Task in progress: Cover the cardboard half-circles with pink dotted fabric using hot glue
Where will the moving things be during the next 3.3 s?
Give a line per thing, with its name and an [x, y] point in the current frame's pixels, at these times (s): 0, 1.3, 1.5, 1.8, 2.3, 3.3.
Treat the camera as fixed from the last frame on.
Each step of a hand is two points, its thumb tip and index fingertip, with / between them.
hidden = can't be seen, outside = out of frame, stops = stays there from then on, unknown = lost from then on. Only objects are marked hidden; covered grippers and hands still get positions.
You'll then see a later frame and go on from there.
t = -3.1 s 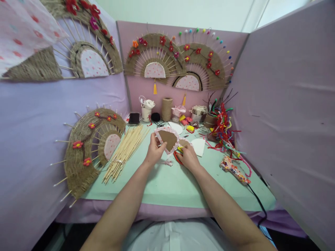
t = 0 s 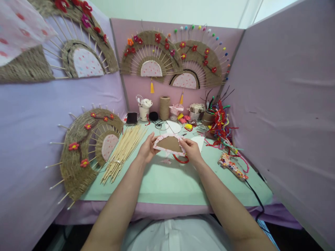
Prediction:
fabric-covered cardboard half-circle: [169, 144] [163, 141] [163, 139] [163, 137] [166, 137] [146, 136]
left hand: [157, 133]/[163, 138] [157, 136]/[161, 136] [155, 137]/[161, 134] [157, 138]/[160, 132] [162, 139]/[163, 133] [145, 139]/[143, 133]
right hand: [180, 140]/[180, 145] [180, 138]/[175, 143] [176, 142]/[174, 145] [169, 150]/[170, 150] [167, 151]/[167, 153] [182, 152]/[180, 148]

